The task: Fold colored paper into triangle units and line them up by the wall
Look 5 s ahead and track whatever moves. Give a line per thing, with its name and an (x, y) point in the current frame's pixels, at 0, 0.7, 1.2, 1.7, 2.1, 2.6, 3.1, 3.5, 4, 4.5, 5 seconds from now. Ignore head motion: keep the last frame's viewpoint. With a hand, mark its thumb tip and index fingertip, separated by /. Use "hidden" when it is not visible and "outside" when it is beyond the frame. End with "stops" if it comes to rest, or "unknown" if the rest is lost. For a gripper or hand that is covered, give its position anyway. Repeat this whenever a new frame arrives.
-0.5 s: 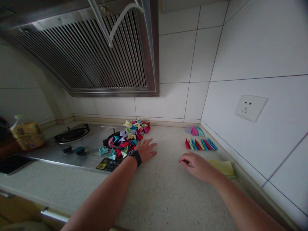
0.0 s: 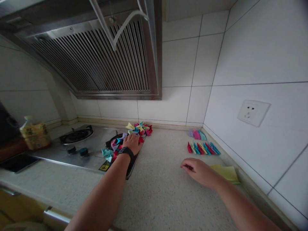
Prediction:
lavender folded paper: hidden hidden hidden hidden (134, 128) (157, 130) (179, 157) (179, 157) (182, 160) (184, 157) (184, 154)
left hand: (142, 143)/(140, 136) (140, 137)/(141, 132) (140, 134)/(140, 134) (137, 124)/(137, 125) (130, 124)/(130, 125) (142, 123)/(142, 123) (164, 145)/(163, 144) (163, 146)/(163, 145) (166, 148)/(165, 147) (168, 149)/(168, 148) (176, 159)/(174, 148)
right hand: (184, 167)/(182, 169) (184, 169)/(182, 171) (184, 170)/(183, 172) (185, 170)/(183, 173) (184, 170)/(182, 173) (185, 167)/(183, 169) (192, 154)/(190, 156) (190, 160)/(188, 156) (186, 166)/(183, 158) (189, 160)/(187, 158) (191, 157)/(189, 155)

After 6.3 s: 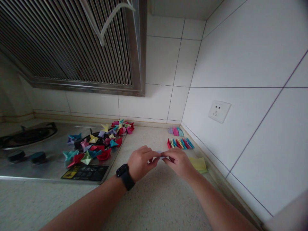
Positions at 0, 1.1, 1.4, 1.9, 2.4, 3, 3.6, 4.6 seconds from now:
lavender folded paper: (161, 156) (159, 146) (159, 146) (155, 149) (153, 150) (154, 152) (158, 153) (161, 156)
left hand: (158, 160)/(162, 156) (155, 157)/(161, 149) (154, 158)/(160, 147) (154, 150)/(151, 145) (151, 148)/(153, 149) (149, 146)/(148, 150) (159, 157)/(161, 147) (159, 152)/(160, 152)
right hand: (163, 159)/(160, 157) (160, 158)/(156, 156) (161, 160)/(157, 156) (158, 165)/(154, 163) (159, 168)/(155, 166) (164, 164)/(162, 163) (165, 156)/(161, 152) (162, 158)/(164, 157)

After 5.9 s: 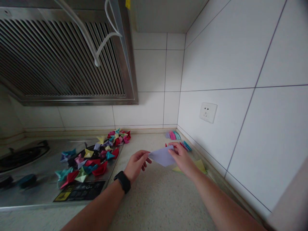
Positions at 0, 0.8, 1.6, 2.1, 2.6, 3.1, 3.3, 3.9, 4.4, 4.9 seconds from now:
lavender folded paper: (163, 157) (157, 145) (166, 152) (166, 152) (164, 157) (161, 154) (161, 154) (159, 151) (156, 153) (151, 159)
left hand: (148, 154)/(151, 155) (154, 159)/(156, 161) (162, 168)/(161, 172) (161, 169)/(161, 172) (160, 169)/(159, 176) (158, 170)/(156, 175) (157, 168)/(157, 175) (153, 161)/(156, 167) (154, 165)/(154, 165) (154, 168)/(156, 166)
right hand: (169, 150)/(168, 146) (160, 159)/(159, 161) (161, 158)/(160, 161) (159, 160)/(159, 161) (158, 162)/(158, 165) (164, 154)/(169, 164) (166, 152)/(168, 158) (170, 150)/(170, 146) (165, 155)/(164, 151) (157, 169)/(157, 160)

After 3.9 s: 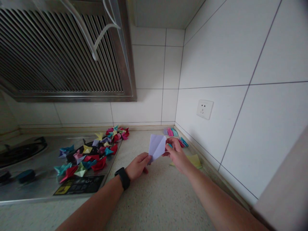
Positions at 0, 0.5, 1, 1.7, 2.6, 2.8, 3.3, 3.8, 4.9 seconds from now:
lavender folded paper: (157, 146) (154, 148) (149, 154) (151, 155) (157, 150) (158, 151) (162, 151) (164, 153) (186, 157)
left hand: (151, 156)/(154, 162) (152, 159)/(152, 160) (152, 162)/(154, 161) (151, 164)/(154, 163) (150, 160)/(150, 161) (149, 160)/(150, 160) (151, 158)/(153, 158) (152, 158)/(156, 157) (155, 163)/(162, 161)
right hand: (168, 145)/(167, 142) (163, 149)/(162, 146) (155, 163)/(155, 155) (156, 165)/(156, 153) (166, 148)/(164, 144) (166, 149)/(165, 141) (170, 147)/(169, 141) (171, 147)/(169, 140) (192, 148)/(188, 147)

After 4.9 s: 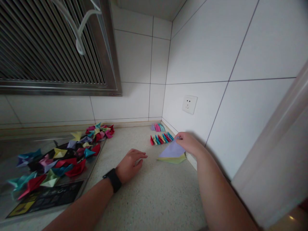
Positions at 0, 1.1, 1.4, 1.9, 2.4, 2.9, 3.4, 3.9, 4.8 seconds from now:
lavender folded paper: (172, 150) (173, 153) (173, 153) (173, 153) (172, 154) (173, 155) (170, 156) (170, 157) (170, 158)
left hand: (142, 160)/(149, 157) (144, 164)/(150, 164) (145, 165)/(150, 165) stops
right hand: (178, 142)/(174, 141) (180, 148)/(175, 144) (180, 148)/(176, 145) (181, 149)/(177, 149) (182, 149)/(177, 148) (182, 150)/(177, 149) (173, 153)/(167, 151) (174, 155)/(168, 155) (173, 157)/(167, 157)

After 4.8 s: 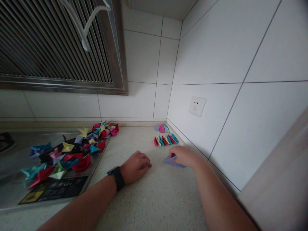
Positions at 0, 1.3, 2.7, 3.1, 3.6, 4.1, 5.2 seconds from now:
left hand: (150, 167)/(153, 168) (149, 168)/(153, 167) (157, 168)/(158, 157) (158, 167)/(159, 157) (159, 168)/(160, 157) (159, 168)/(161, 158) (158, 169)/(158, 157)
right hand: (177, 160)/(171, 160) (176, 152)/(173, 152) (178, 160)/(173, 158) (177, 160)/(172, 158) (177, 159)/(172, 158) (178, 159)/(173, 159) (175, 155)/(170, 151)

